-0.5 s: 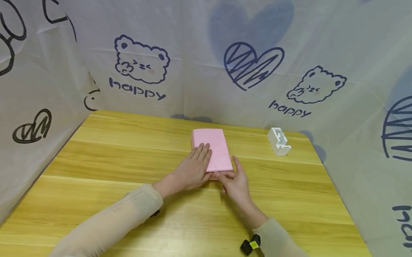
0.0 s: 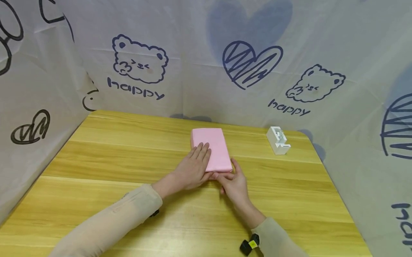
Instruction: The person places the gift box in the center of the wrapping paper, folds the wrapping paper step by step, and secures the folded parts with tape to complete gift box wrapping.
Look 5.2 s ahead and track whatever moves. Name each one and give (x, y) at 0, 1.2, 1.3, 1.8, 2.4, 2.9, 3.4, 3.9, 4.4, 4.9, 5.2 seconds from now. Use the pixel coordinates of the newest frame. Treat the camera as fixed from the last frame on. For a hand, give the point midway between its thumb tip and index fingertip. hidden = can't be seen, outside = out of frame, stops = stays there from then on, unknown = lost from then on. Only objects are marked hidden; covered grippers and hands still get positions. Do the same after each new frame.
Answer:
right hand: (222, 163) (216, 173) (215, 173) (214, 169) (226, 150) (221, 150) (224, 145) (230, 139) stops

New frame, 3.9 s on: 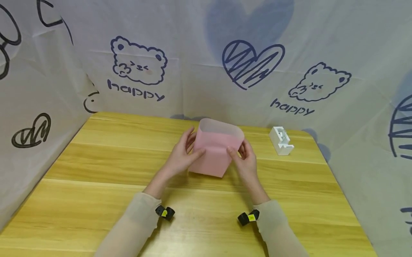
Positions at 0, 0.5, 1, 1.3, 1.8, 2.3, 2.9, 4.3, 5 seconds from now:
left hand: (198, 137) (202, 145) (201, 144) (200, 139) (214, 164) stops
right hand: (230, 140) (229, 143) (229, 144) (229, 143) (229, 143) (233, 145) (220, 162) (236, 149) (233, 156)

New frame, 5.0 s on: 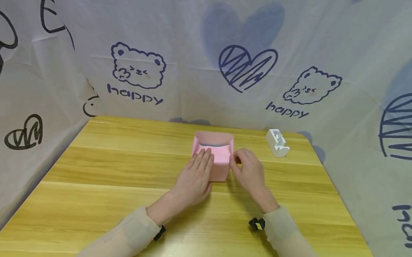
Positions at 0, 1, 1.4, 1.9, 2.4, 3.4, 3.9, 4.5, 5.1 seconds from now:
left hand: (210, 167) (210, 168) (210, 168) (210, 168) (209, 168) (191, 154) (191, 150) (193, 144) (193, 140)
right hand: (230, 157) (230, 149) (230, 145) stops

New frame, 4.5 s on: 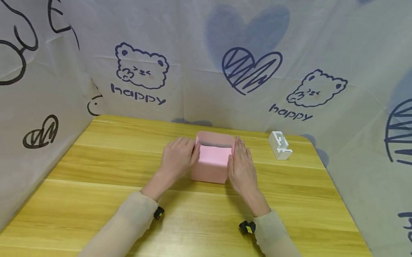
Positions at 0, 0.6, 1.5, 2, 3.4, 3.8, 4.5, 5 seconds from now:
left hand: (195, 145) (195, 141) (207, 157) (213, 168) (215, 168) (215, 167) (216, 164) (216, 164)

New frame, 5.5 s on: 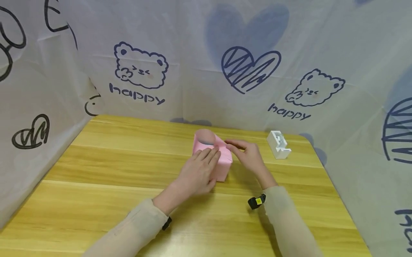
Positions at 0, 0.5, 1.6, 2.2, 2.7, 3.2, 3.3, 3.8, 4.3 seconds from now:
left hand: (216, 164) (215, 164) (216, 164) (216, 164) (216, 164) (216, 164) (216, 164) (211, 160) (195, 161)
right hand: (224, 142) (222, 143) (215, 135) (214, 132) (219, 132) (225, 156) stops

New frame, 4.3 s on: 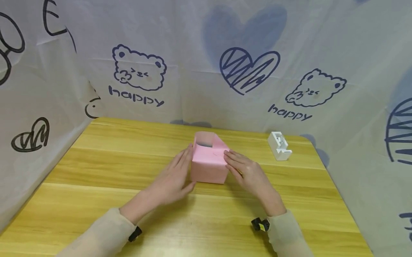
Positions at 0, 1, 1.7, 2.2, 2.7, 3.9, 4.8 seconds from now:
left hand: (194, 163) (201, 165) (200, 165) (199, 165) (197, 163) (201, 141) (206, 139)
right hand: (223, 160) (223, 159) (211, 155) (207, 156) stops

